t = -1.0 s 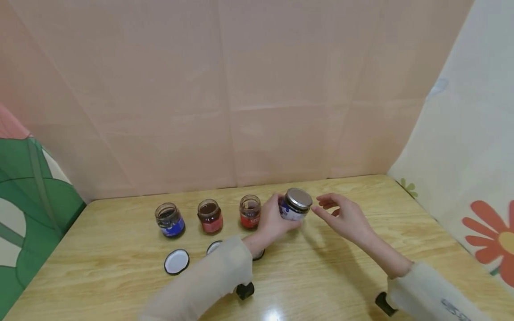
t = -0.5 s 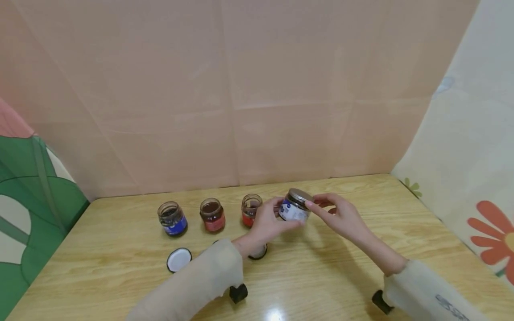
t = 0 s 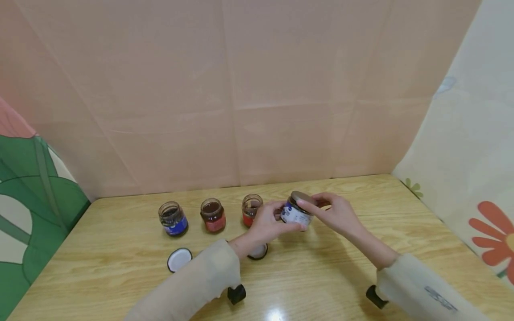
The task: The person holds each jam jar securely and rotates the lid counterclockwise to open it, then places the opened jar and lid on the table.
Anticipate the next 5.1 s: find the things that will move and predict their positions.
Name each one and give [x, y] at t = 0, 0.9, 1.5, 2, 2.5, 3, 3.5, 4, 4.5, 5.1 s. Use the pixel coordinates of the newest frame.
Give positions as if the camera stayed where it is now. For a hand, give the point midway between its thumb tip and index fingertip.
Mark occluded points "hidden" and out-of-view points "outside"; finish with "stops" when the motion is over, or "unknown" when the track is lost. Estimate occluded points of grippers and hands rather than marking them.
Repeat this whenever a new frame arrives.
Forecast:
jam jar with white and blue label: [297, 212] [298, 217] [296, 219] [294, 217] [294, 219] [296, 224] stops
silver jar lid with jam-stained underside: [303, 199] [303, 202] [301, 205] [301, 204] [301, 207] [305, 213] stops
left hand: [309, 214] [309, 218] [304, 220] [307, 219] [307, 222] [309, 228] stops
right hand: [315, 203] [314, 205] [314, 206] [312, 208] [315, 213] [314, 218] [314, 220] stops

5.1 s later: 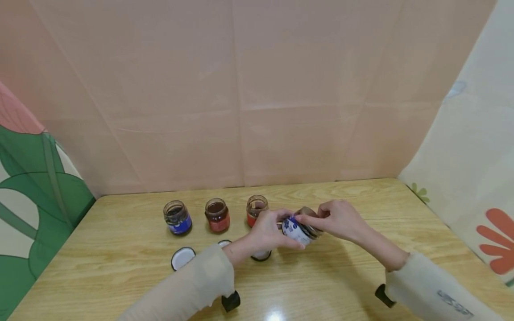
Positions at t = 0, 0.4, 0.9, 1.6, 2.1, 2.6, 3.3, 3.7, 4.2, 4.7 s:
jam jar with white and blue label: [300, 227] [301, 228] [301, 227] [301, 221] [304, 218] [303, 217] [300, 215] stops
silver jar lid with jam-stained underside: [309, 218] [312, 219] [316, 216] [325, 210] [331, 214] [328, 227] [324, 240] [317, 244] [314, 246] [311, 248]
left hand: [311, 231] [312, 232] [312, 231] [310, 223] [314, 220] [313, 220] [309, 218] stops
right hand: [322, 223] [321, 225] [322, 219] [332, 212] [337, 217] [335, 228] [332, 242] [326, 245] [322, 248] [321, 251]

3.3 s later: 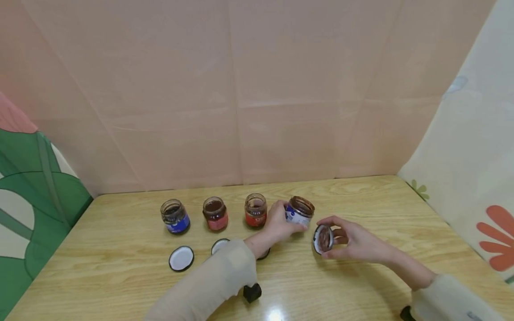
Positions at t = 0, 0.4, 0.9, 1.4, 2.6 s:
silver jar lid with jam-stained underside: [323, 239] [316, 243] [313, 244] [310, 246] [307, 247]
right hand: [331, 240] [325, 244] [321, 247] [320, 250] [316, 249]

